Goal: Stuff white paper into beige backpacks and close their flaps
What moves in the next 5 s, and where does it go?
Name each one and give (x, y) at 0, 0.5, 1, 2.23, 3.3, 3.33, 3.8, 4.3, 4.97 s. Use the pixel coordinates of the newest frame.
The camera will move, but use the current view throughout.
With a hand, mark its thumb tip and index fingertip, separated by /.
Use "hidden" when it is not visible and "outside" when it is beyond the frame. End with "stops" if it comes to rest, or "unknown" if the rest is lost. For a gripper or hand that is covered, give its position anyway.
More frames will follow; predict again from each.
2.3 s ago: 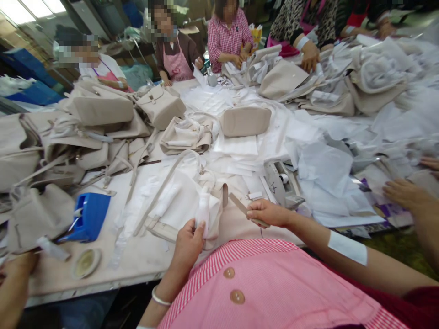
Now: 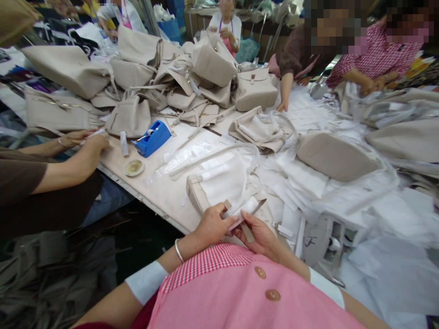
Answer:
beige backpack with white paper wrapping: (221, 187) (224, 189) (228, 193) (234, 196) (245, 187) (247, 187) (253, 184) (246, 189) (238, 185)
short beige strip: (247, 231) hidden hidden hidden hidden hidden hidden hidden (289, 250)
left hand: (237, 217)/(231, 215) (237, 220)/(232, 222) (239, 228)/(232, 231) (239, 231)/(235, 233) (253, 214)/(246, 214) (254, 214)/(247, 214) (259, 219)/(249, 216) (250, 216)/(245, 214) (245, 216)/(244, 219)
right hand: (241, 212)/(234, 214) (244, 224)/(240, 228) (236, 218)/(232, 220) (241, 234)/(235, 226) (350, 266)/(342, 269) (350, 266)/(342, 269) (357, 289)/(351, 289) (311, 281)/(311, 289) (250, 217)/(247, 227)

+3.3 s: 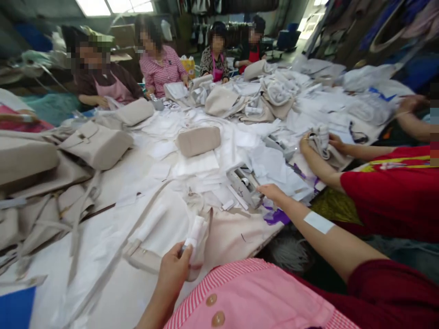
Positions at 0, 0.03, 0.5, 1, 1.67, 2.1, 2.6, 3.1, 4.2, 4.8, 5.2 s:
beige backpack with white paper wrapping: (167, 236) (167, 234) (169, 226) (171, 233) (159, 243) (161, 241) (166, 234) (167, 232) (181, 232) (185, 235) (187, 236)
left hand: (192, 244)/(192, 246) (193, 243)/(193, 245) (198, 241)/(196, 244) (194, 245)/(195, 245) (192, 250)/(195, 251) (193, 250)/(197, 250) (196, 249)/(198, 248) (192, 244)/(197, 244) (162, 238)/(161, 230) (118, 233)/(119, 231) (64, 195)/(60, 205)
right hand: (256, 189)/(258, 193) (256, 189)/(258, 193) (267, 195)/(267, 197) (257, 218)/(261, 222) (195, 245)/(201, 254) (193, 243)/(203, 249) (198, 247)/(207, 251) (195, 242)/(201, 250) (199, 225)/(202, 226) (205, 215)/(212, 216) (196, 191)/(197, 189)

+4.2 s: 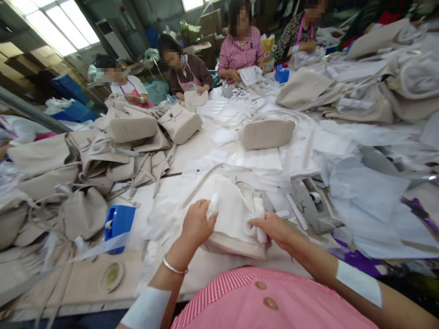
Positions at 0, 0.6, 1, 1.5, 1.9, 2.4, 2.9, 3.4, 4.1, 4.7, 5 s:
beige backpack with white paper wrapping: (235, 219) (237, 224) (239, 225) (241, 225) (242, 225) (240, 240) (238, 250) (233, 240) (237, 228) (239, 235) (239, 238)
left hand: (219, 217)/(217, 210) (183, 195)/(183, 194) (170, 158)/(165, 164) unknown
right hand: (252, 221)/(252, 222) (260, 213)/(265, 218) (259, 187)/(258, 185) unknown

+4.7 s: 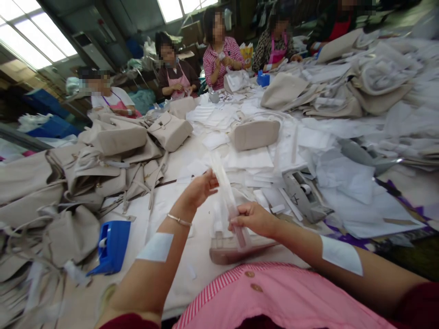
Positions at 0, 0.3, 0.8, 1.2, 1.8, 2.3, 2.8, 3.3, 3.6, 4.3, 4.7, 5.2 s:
left hand: (212, 171)/(221, 179) (220, 202)/(222, 202) (225, 227)/(229, 233) (225, 229)/(219, 226) (229, 235)/(229, 236) (230, 238)/(226, 248) (229, 233)/(229, 242) (225, 223)/(221, 232) (232, 233)/(229, 242) (231, 234)/(226, 245) (225, 215)/(223, 221) (220, 206)/(217, 213)
right hand: (231, 224)/(231, 227) (227, 224)/(228, 231) (229, 226)/(232, 231) (232, 230)/(231, 237) (236, 230)/(231, 229) (225, 231)/(237, 234) (231, 231)/(241, 239) (230, 236)/(235, 241) (229, 221)/(239, 227) (230, 220)/(238, 224) (228, 225)/(231, 228) (224, 218)/(227, 220)

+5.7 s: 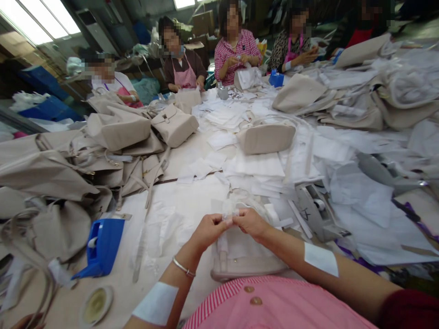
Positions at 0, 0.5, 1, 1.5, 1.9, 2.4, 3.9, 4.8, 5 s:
beige backpack with white paper wrapping: (247, 247) (246, 242) (245, 245) (252, 254) (252, 249) (251, 244) (256, 243) (248, 244) (246, 245)
left hand: (231, 221)/(223, 229) (231, 222)/(222, 230) (225, 234)/(218, 242) (239, 232)/(238, 231) (231, 233)/(231, 242) (233, 233)/(233, 239) (234, 230)/(232, 238) unknown
right hand: (228, 221)/(236, 224) (230, 212)/(235, 215) (229, 217)/(236, 218) unknown

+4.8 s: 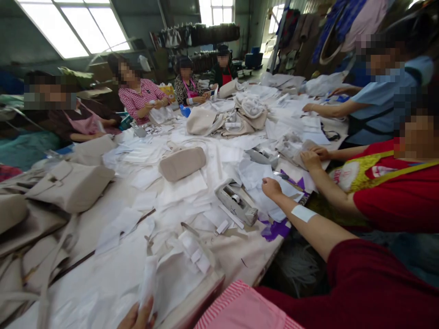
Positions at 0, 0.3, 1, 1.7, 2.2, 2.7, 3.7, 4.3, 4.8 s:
beige backpack with white paper wrapping: (183, 281) (181, 284) (177, 289) (175, 292) (173, 293) (173, 289) (172, 289) (173, 286) (174, 283)
right hand: (264, 185)/(261, 180) (249, 185)/(245, 183) unknown

